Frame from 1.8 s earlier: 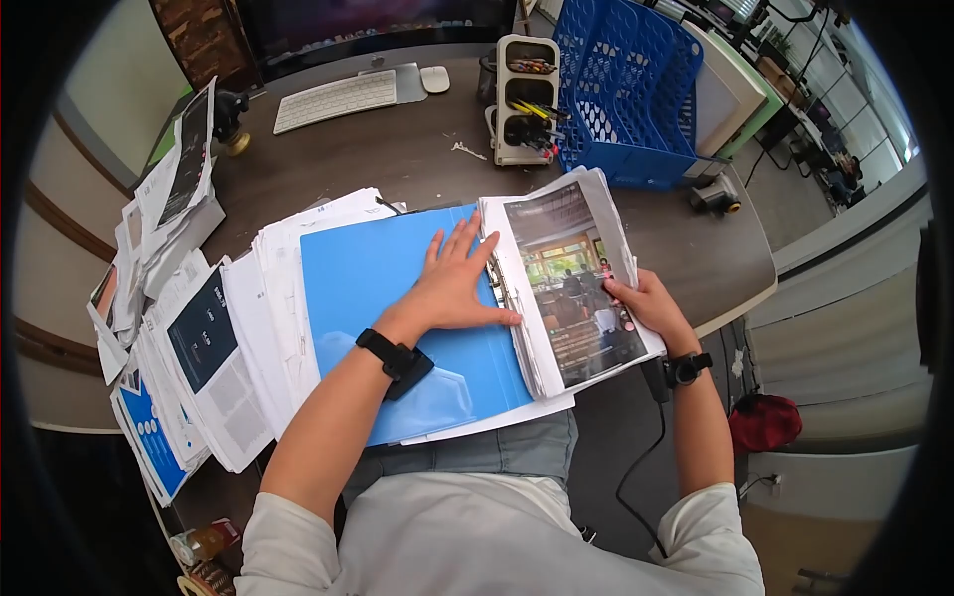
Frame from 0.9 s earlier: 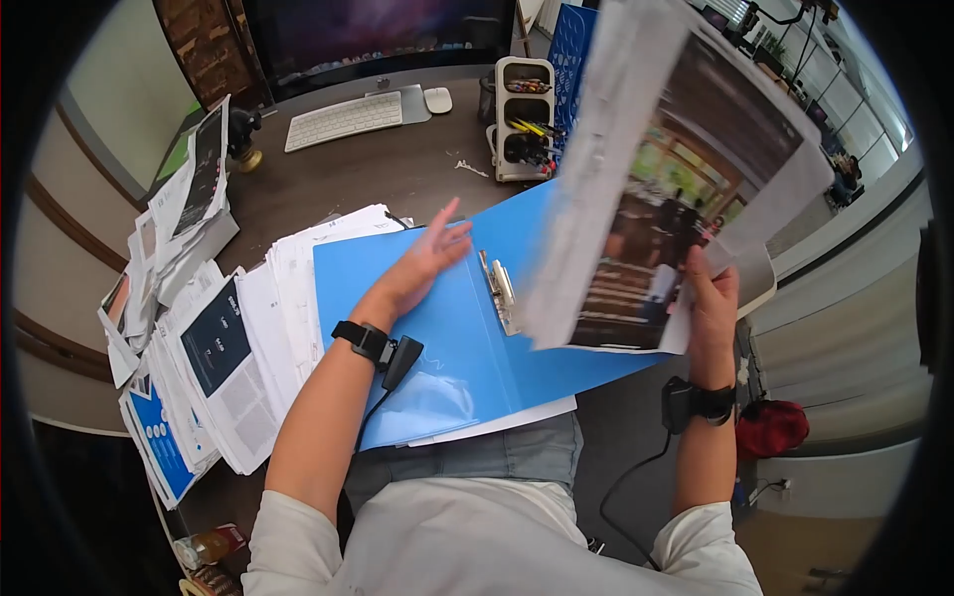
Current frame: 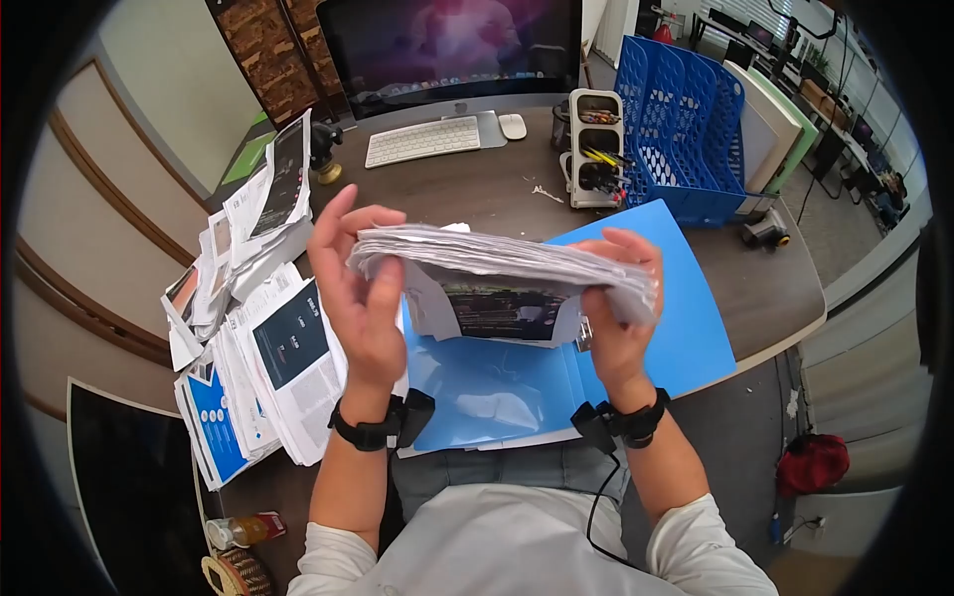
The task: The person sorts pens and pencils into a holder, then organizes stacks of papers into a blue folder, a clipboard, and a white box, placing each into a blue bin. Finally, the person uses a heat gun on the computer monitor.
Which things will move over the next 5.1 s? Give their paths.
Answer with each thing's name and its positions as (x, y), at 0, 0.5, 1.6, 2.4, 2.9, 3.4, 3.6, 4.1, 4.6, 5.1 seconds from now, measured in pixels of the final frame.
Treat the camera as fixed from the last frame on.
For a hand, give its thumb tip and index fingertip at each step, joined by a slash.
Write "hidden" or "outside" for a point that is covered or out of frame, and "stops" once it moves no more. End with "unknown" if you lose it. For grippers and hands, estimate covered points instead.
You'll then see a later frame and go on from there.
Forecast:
paper stack with photo printout on top: (499, 283) (490, 296) (511, 299) (661, 262) (648, 315) (642, 325) (645, 324) (640, 329) (637, 326) (634, 318)
left hand: (385, 258)/(350, 192) (383, 279)/(380, 243) (407, 301)/(398, 278) (553, 263)/(545, 242) (545, 365)/(541, 302) (592, 346)/(577, 275) (591, 350)/(575, 275) (589, 359)/(575, 273) stops
right hand: (583, 294)/(613, 232) (550, 292)/(581, 255) (573, 314)/(563, 300) (698, 302)/(694, 309) (681, 327)/(694, 334) (674, 346)/(681, 353) (677, 343)/(683, 352) (700, 297)/(682, 303) (673, 295)/(679, 276) (663, 315)/(672, 262)

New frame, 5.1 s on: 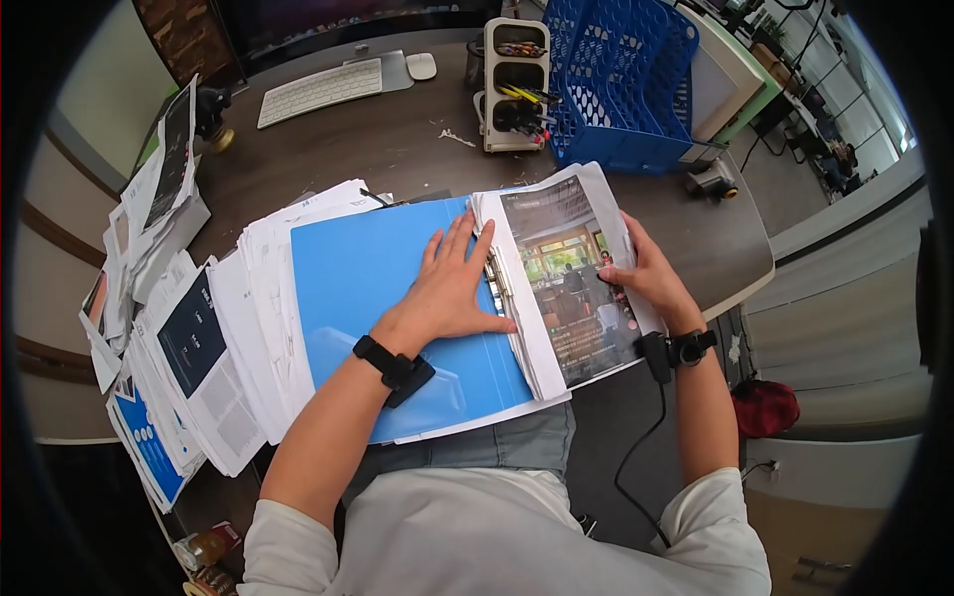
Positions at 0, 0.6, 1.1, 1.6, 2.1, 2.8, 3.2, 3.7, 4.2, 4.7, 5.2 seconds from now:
blue folder: (468, 319) (468, 319) (468, 319) (468, 319) (468, 319) (468, 319) (460, 314) (571, 278) (580, 277) (650, 194) (747, 47)
left hand: (509, 328)/(485, 222) (500, 311)/(474, 217) (480, 294)/(487, 235) (473, 290)/(484, 241) (485, 346)/(508, 285) (487, 363)/(507, 321) (322, 318)/(299, 270) (494, 390)/(513, 339) (504, 334)/(474, 258) (495, 275)/(471, 198) (421, 285)/(421, 257)
right hand: (598, 276)/(608, 214) (602, 265)/(609, 219) (623, 240)/(611, 221) (614, 248)/(610, 220) (613, 247)/(608, 221) (614, 247)/(606, 223) (641, 272)/(642, 246) (649, 248)/(616, 266) (642, 300)/(635, 261) (677, 264)/(686, 239) (741, 98)/(746, 105)

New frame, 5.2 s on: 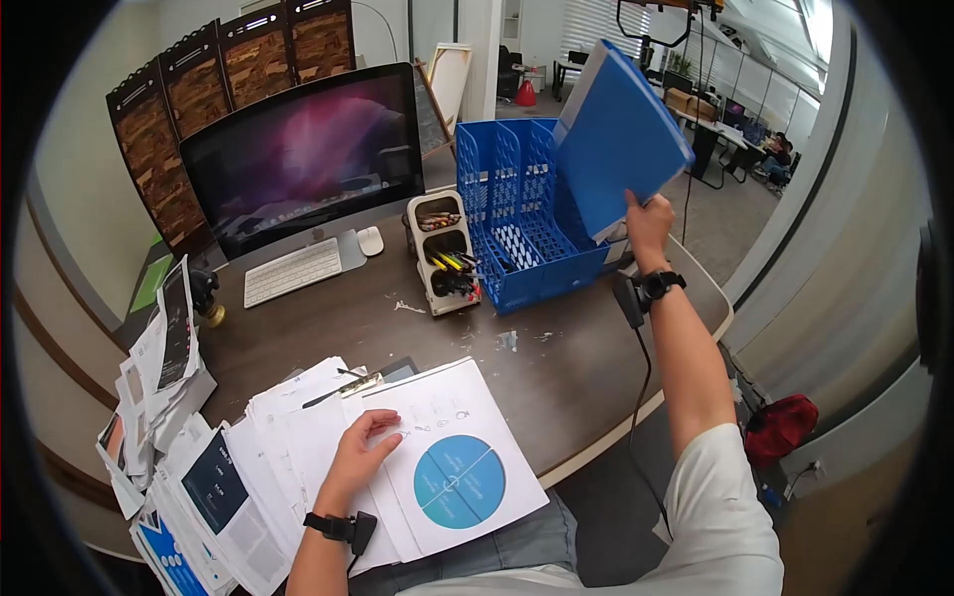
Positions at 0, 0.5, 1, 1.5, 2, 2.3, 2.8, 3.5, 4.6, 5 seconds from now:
blue folder: (619, 142) (608, 167) (577, 184) (557, 196) stops
paper stack with blue circle chart on top: (450, 462) (450, 462) (450, 462) (450, 462) (429, 464) (407, 479) (361, 497) (384, 515) (347, 529) (327, 476)
left hand: (397, 438)/(393, 416) (394, 435)/(391, 413) (394, 434)/(391, 414) (392, 433)/(390, 413) (318, 508)/(292, 477) (319, 514)/(299, 485) (314, 512)/(285, 481) (341, 536)/(340, 519) (299, 535)/(267, 505) (277, 511)/(265, 486)
right hand: (629, 191)/(636, 194) (615, 210)/(627, 221) (592, 225)/(605, 224) (555, 319)/(563, 326) (475, 461)/(479, 412) (466, 478)/(456, 429) (408, 490)/(406, 443) (411, 508)/(406, 484) (368, 511)/(354, 483) (373, 476)/(377, 415)

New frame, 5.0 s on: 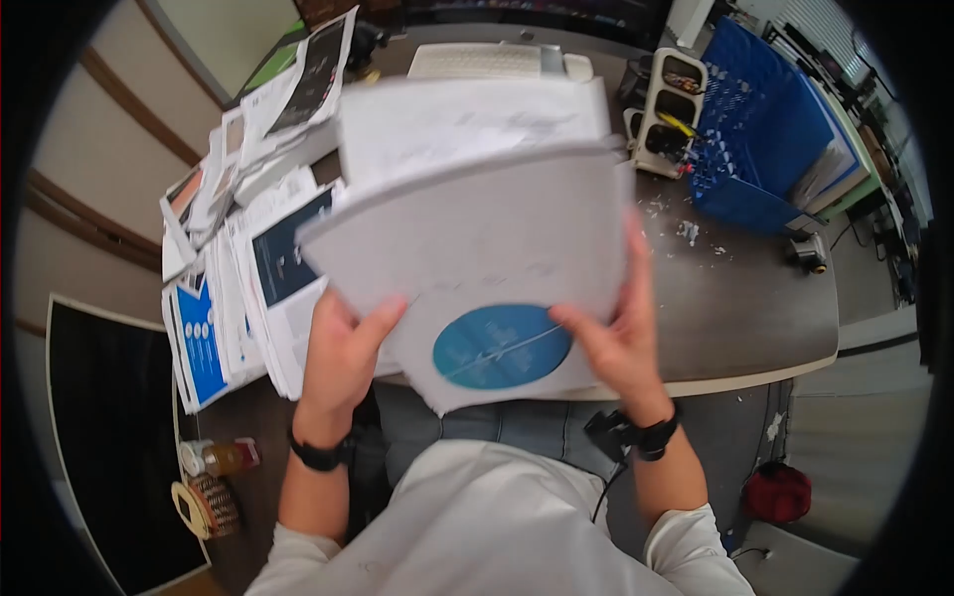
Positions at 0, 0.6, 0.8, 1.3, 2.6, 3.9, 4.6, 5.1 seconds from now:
paper stack with blue circle chart on top: (484, 276) (567, 258) (566, 231) (567, 232) (543, 284) (547, 271) (566, 276) (563, 279)
gray clipboard with metal clip: (567, 198) (567, 198) (567, 198) (567, 198) (534, 283) (540, 274) (554, 278) (554, 278)
left hand: (397, 298)/(392, 259) (512, 274)/(457, 158) (493, 253)/(445, 163) (491, 247)/(482, 213) (492, 324)/(473, 254) (491, 388)/(501, 297) (492, 291)/(477, 243) (579, 168)/(600, 163)
right hand: (561, 298)/(608, 225) (612, 294)/(640, 255) (617, 284)/(633, 246) (610, 319)/(618, 294) (591, 372)/(620, 287) (601, 384)/(616, 293) (639, 322)/(661, 264) (588, 330)/(589, 301)

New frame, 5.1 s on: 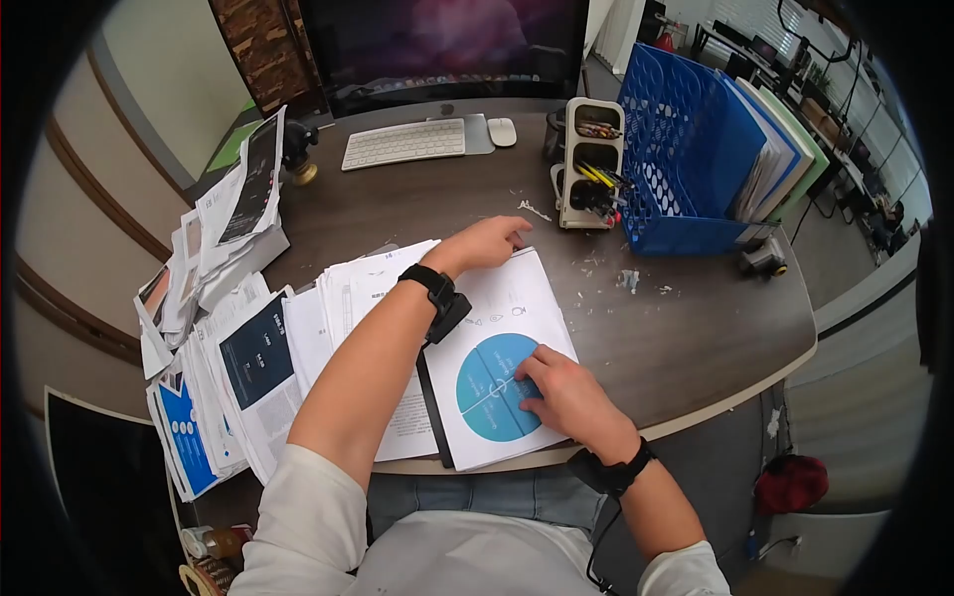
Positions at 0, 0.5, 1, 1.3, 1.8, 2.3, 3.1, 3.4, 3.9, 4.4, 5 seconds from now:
left hand: (504, 245)/(525, 234) (425, 285)/(450, 253) (436, 302)/(441, 255) (439, 301)/(444, 256) (436, 288)/(458, 237) (433, 284)/(443, 234) (444, 274)/(459, 233) (425, 281)/(446, 249) (417, 296)/(435, 268) (430, 280)/(442, 255) (434, 302)/(438, 270)
right hand: (528, 405)/(524, 379) (527, 405)/(524, 377) (527, 404)/(523, 376) (528, 406)/(524, 378) (544, 435)/(542, 370) (556, 455)/(566, 370) (551, 454)/(566, 372) (542, 431)/(548, 376) (543, 425)/(544, 372) stops

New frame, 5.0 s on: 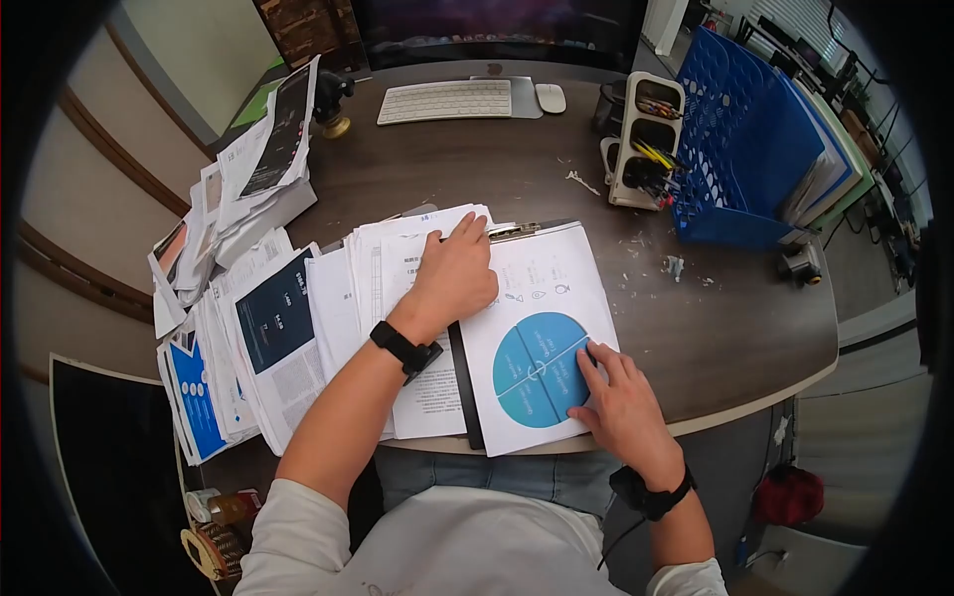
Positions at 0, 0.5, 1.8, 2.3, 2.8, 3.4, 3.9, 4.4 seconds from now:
paper stack with blue circle chart on top: (537, 340) (537, 345) (644, 328) (721, 408) (910, 216) (798, 156) (766, 155) (766, 155)
gray clipboard with metal clip: (531, 338) (531, 343) (645, 309) (732, 392) (913, 217) (803, 155) (782, 147) (782, 147)
paper stack with printed text on top: (417, 331) (417, 331) (417, 331) (417, 331) (417, 331) (417, 331) (417, 331) (378, 345)
left hand: (474, 271)/(480, 237) (462, 311)/(437, 252) (548, 342)/(524, 275) (577, 347)/(572, 312) (487, 327)/(471, 271) (474, 383)/(454, 305) (412, 358)/(386, 306) (350, 379)/(314, 335)
right hand: (578, 411)/(586, 355) (590, 407)/(606, 348) (643, 360)/(674, 314) (689, 389)/(689, 365) (858, 244)/(852, 243) (775, 189)/(785, 200) (734, 253)/(739, 248) (452, 387)/(452, 321)

